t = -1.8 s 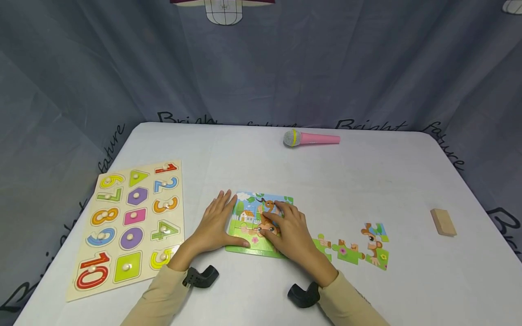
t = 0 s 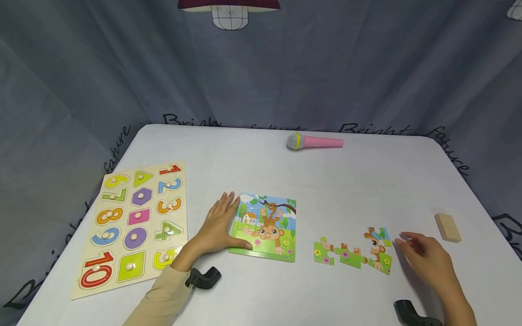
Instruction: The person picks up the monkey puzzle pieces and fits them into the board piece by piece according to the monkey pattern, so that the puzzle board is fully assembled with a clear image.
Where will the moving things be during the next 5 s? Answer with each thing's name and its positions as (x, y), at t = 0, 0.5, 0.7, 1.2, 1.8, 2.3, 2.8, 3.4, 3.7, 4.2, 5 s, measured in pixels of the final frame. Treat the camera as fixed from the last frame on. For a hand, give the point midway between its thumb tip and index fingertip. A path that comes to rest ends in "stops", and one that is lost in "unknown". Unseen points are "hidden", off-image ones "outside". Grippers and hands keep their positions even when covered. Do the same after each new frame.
puzzle piece with monkey eye and sky: (378, 237) (379, 236) (379, 237) (380, 235) (362, 226) (307, 219) (283, 225) stops
right hand: (407, 239) (392, 234) (389, 234) (390, 236) (380, 227) (322, 223) (296, 226) (294, 232) (294, 232) (295, 229) (290, 229)

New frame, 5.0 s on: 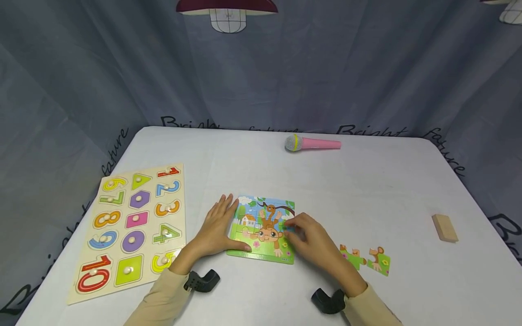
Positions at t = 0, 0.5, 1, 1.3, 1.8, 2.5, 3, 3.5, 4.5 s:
right hand: (289, 231) (278, 242) (279, 245) (276, 242) (276, 239) (277, 238) (314, 237) (339, 248) (331, 256)

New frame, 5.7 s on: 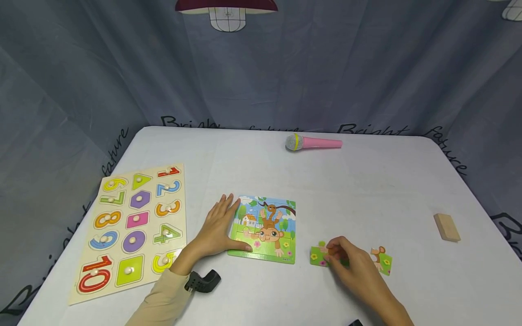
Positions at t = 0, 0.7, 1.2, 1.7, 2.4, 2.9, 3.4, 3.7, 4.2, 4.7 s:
green corner puzzle piece with two flowers: (320, 255) (315, 257) (307, 253) (269, 239) (243, 240) stops
right hand: (332, 255) (327, 256) (318, 251) (281, 237) (253, 237) (254, 238) (253, 238) (250, 240) (248, 240) (263, 240)

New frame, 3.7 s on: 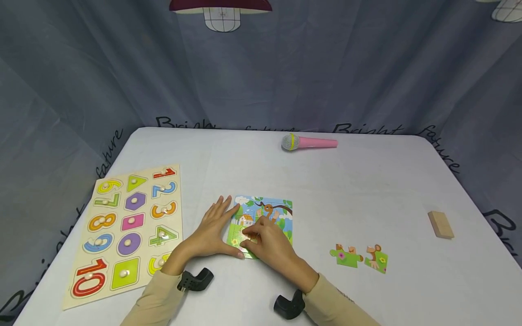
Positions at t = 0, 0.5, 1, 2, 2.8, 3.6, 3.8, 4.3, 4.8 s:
green edge puzzle piece with pink flower: (347, 257) (347, 257) (347, 257) (347, 257) (347, 257) (336, 256) (327, 257) (286, 249) (263, 245)
right hand: (246, 240) (245, 241) (259, 240) (356, 248) (356, 259) (350, 255) (340, 253) (300, 246) (275, 241)

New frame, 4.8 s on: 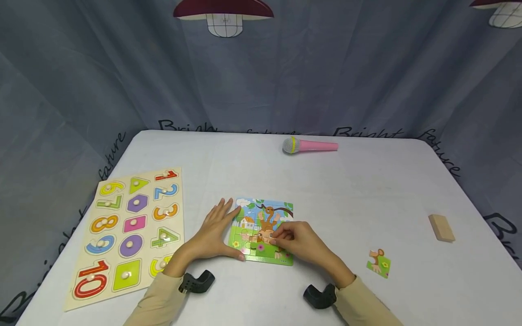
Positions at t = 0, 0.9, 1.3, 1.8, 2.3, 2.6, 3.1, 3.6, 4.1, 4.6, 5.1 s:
corner puzzle piece with monkey ear and yellow flower: (379, 264) (379, 264) (379, 264) (379, 264) (379, 264) (379, 263) (379, 263) (379, 262) (379, 262) (373, 261) (326, 248)
right hand: (277, 243) (272, 249) (265, 264) (262, 269) (297, 256) (353, 250) (392, 257) (391, 267) (389, 267) (386, 262) (338, 247)

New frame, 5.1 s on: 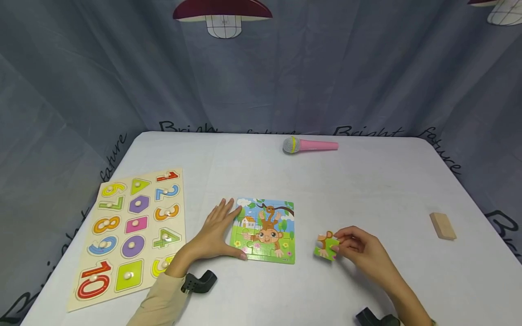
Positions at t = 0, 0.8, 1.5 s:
corner puzzle piece with monkey ear and yellow flower: (326, 246) (280, 244) hidden
right hand: (339, 246) (291, 241) unknown

